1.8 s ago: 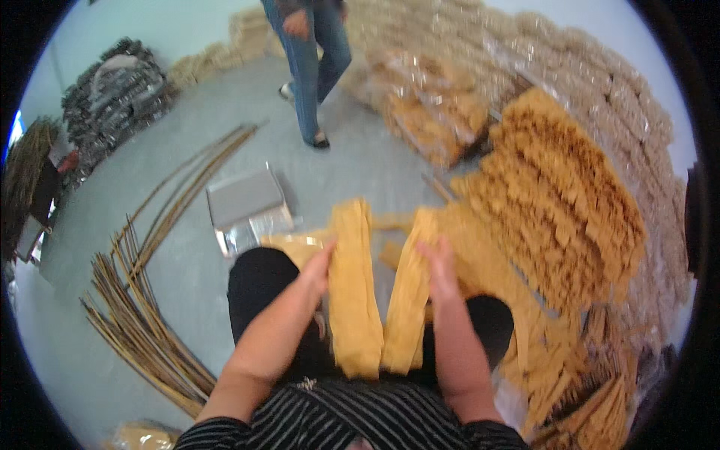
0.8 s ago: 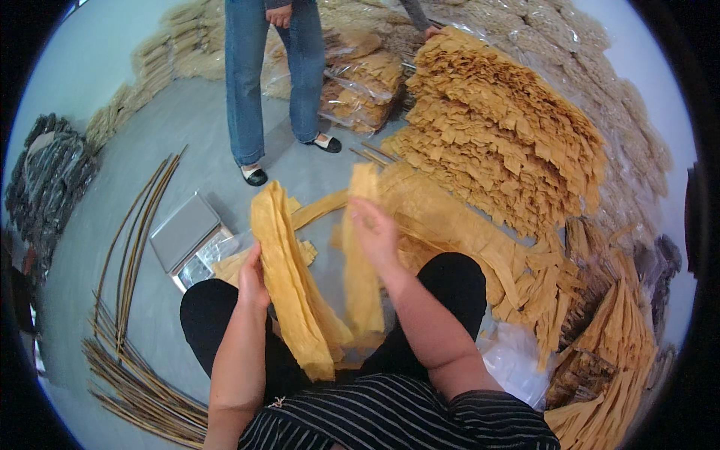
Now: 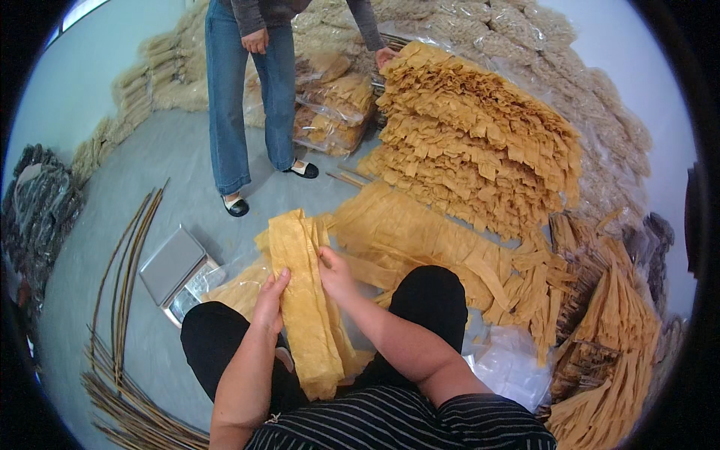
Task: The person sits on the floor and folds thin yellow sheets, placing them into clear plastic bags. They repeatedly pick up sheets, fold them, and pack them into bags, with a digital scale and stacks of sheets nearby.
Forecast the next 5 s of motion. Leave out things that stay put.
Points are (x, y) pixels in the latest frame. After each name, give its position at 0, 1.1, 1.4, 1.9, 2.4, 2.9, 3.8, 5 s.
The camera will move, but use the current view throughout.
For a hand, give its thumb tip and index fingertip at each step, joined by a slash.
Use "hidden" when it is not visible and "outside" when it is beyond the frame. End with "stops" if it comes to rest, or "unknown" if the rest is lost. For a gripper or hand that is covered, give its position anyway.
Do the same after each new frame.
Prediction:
stack of thin yellow sheets: (305, 301) (298, 258) (305, 262) (290, 259) (293, 248) (182, 209) (140, 235) (76, 121)
left hand: (288, 271)/(293, 265) (268, 239)/(281, 237) (276, 240)/(291, 241) (289, 254)/(279, 239) (307, 260)/(280, 235) (179, 203)/(189, 195) (140, 229)/(145, 221) (144, 238)/(149, 233)
right hand: (313, 255)/(308, 254) (444, 258)/(442, 249) (528, 318)/(532, 311) (423, 222)/(423, 199) (309, 250)/(312, 232) (337, 244)/(333, 237) (322, 256)/(318, 253) (344, 270)/(342, 269)

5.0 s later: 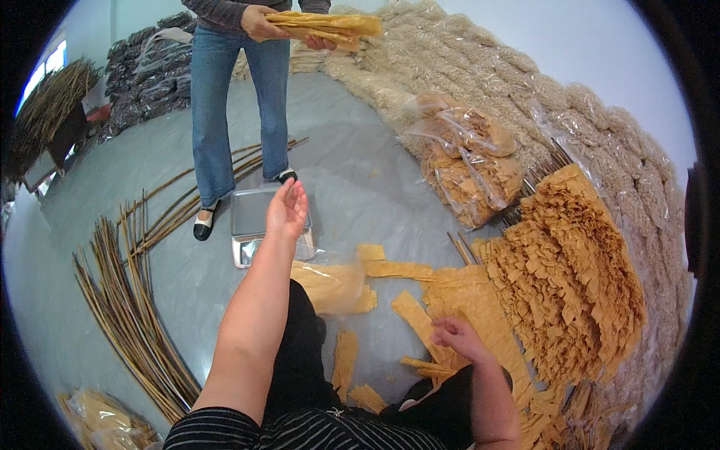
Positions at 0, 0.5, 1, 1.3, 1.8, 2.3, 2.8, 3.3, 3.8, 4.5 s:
stack of thin yellow sheets: (318, 26) (318, 26) (318, 26) (269, 126) (386, 258) (450, 268) (459, 271) (440, 275) (455, 287) (475, 302)
left hand: (286, 181)/(293, 180) (309, 189)/(311, 188) (251, 138)/(253, 142) (279, 122)/(261, 113) (394, 295)/(383, 271) (443, 278)/(441, 267) (438, 244)/(432, 246) (412, 219)/(416, 227) (443, 256)/(436, 255) (453, 308)/(447, 286)
right hand: (439, 331)/(435, 328) (458, 368)/(460, 367) (452, 367)/(458, 364) (449, 360)/(453, 357) (447, 307)/(440, 293) (433, 305)/(454, 287) (431, 310)/(444, 287) (420, 318)/(437, 286) (462, 304)/(455, 280) (500, 285)/(502, 285)

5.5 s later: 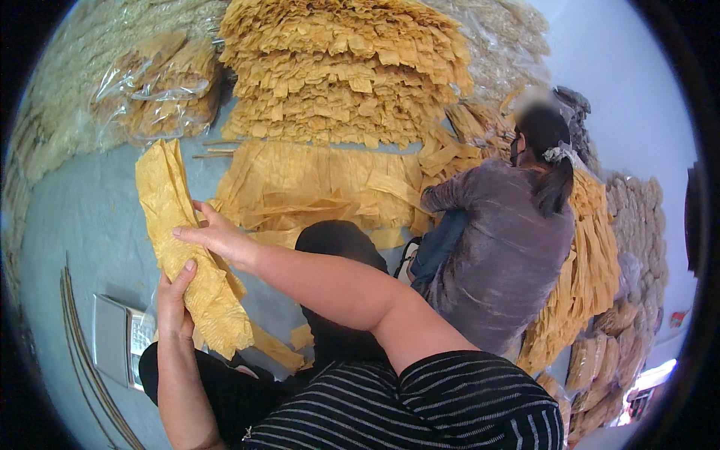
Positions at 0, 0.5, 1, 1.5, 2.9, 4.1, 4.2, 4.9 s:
stack of thin yellow sheets: (189, 250) (201, 238) (230, 207) (231, 199) (205, 289) (188, 282) (185, 281) (200, 276)
left hand: (187, 261)/(186, 249) (216, 271)/(196, 247) (236, 274)/(204, 236) (204, 264)/(192, 244) (180, 255)/(179, 249) (153, 266)/(167, 255) (151, 267)/(165, 254) (161, 265)/(166, 249)
right hand: (177, 231)/(189, 207) (181, 217)/(194, 199) (224, 163)/(225, 159) (252, 138)/(247, 143) (186, 291)/(187, 278) (184, 229)/(182, 230) (186, 222)/(185, 222) (186, 213)/(189, 188)

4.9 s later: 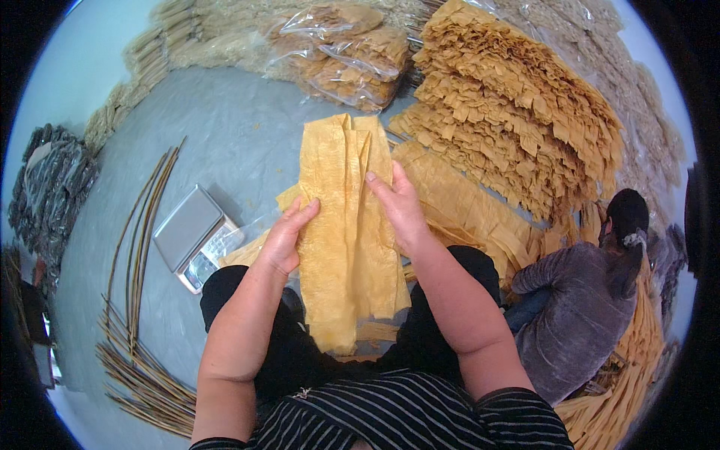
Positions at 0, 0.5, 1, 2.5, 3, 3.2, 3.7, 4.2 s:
stack of thin yellow sheets: (347, 231) (342, 230) (332, 218) (350, 226) (343, 220) (345, 218) (343, 213) (342, 225)
left hand: (318, 201)/(324, 191) (321, 200)/(326, 188) (302, 191)/(302, 176) (327, 196)/(328, 184) (320, 199)/(328, 191) (316, 198)/(324, 192) (311, 196)/(318, 187) (328, 205)/(327, 189)
right hand: (371, 174)/(377, 154) (365, 179)/(357, 179) (371, 178)/(360, 181) (374, 173)/(367, 183) (369, 170)/(365, 174) (376, 168)/(368, 169) (373, 165)/(368, 171) (353, 181)/(351, 182)

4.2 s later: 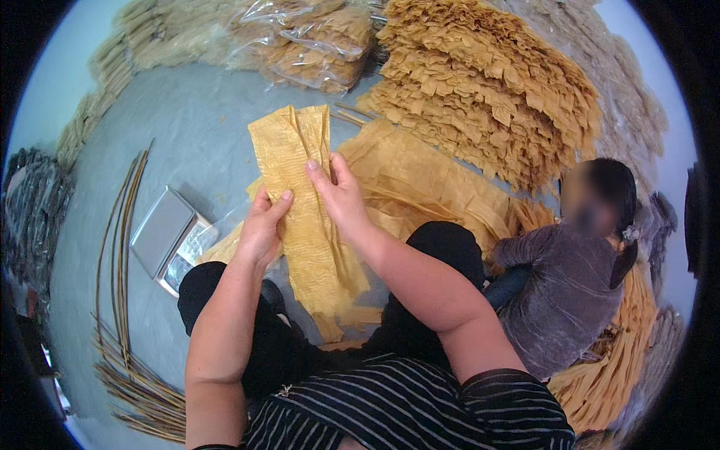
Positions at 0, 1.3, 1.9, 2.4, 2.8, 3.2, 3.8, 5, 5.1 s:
stack of thin yellow sheets: (306, 210) (255, 216) (258, 219) (257, 220) (251, 219) (284, 220) (286, 228) stops
left hand: (290, 191)/(289, 174) (214, 169)/(233, 155) (220, 171)/(231, 167) (212, 166)/(227, 162) (204, 171)/(217, 165) (259, 180)/(260, 167) (255, 172)/(267, 168) (264, 171)/(277, 173) (264, 172)/(277, 173)
right hand: (313, 163)/(312, 165) (265, 258)/(265, 197) (261, 257)/(265, 201) (262, 255)/(265, 205) (261, 258)/(264, 207) (293, 251)/(302, 201) (547, 169)/(566, 151) (601, 312)/(613, 330) (600, 321)/(609, 342)

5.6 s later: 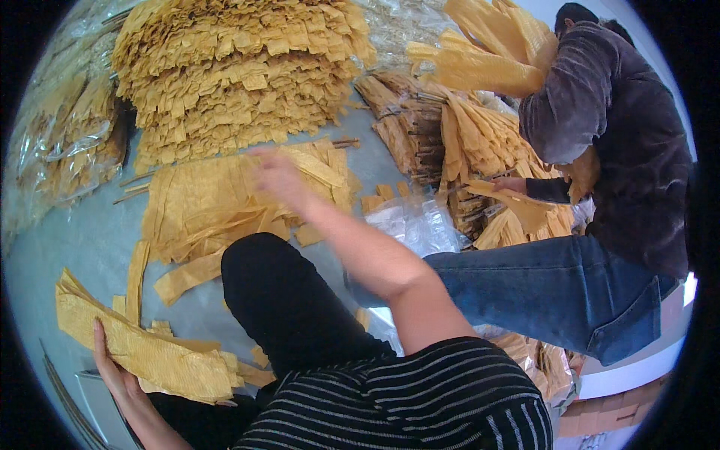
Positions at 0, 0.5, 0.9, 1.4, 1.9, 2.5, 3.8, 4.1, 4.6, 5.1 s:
stack of thin yellow sheets: (144, 351) (141, 356) (140, 358) (142, 357) (143, 350) (130, 355) (169, 370) (157, 370) (146, 363) (131, 367)
left hand: (96, 321)/(107, 311) (95, 331)/(104, 318) (94, 334)/(102, 322) (95, 332)/(104, 321) (101, 328)/(102, 316) (69, 337)/(75, 324) (98, 333)/(96, 330) (90, 341)/(94, 331) (87, 343)/(93, 328) (77, 353)/(83, 339)
right hand: (262, 175)/(256, 157) (156, 296)/(147, 291) (153, 295)/(143, 289) (156, 297)/(147, 291) (136, 318)/(132, 299) (152, 368)/(137, 349) (142, 372)/(123, 330) (139, 378)/(116, 328) (154, 383)/(128, 345) (152, 384)/(133, 353)

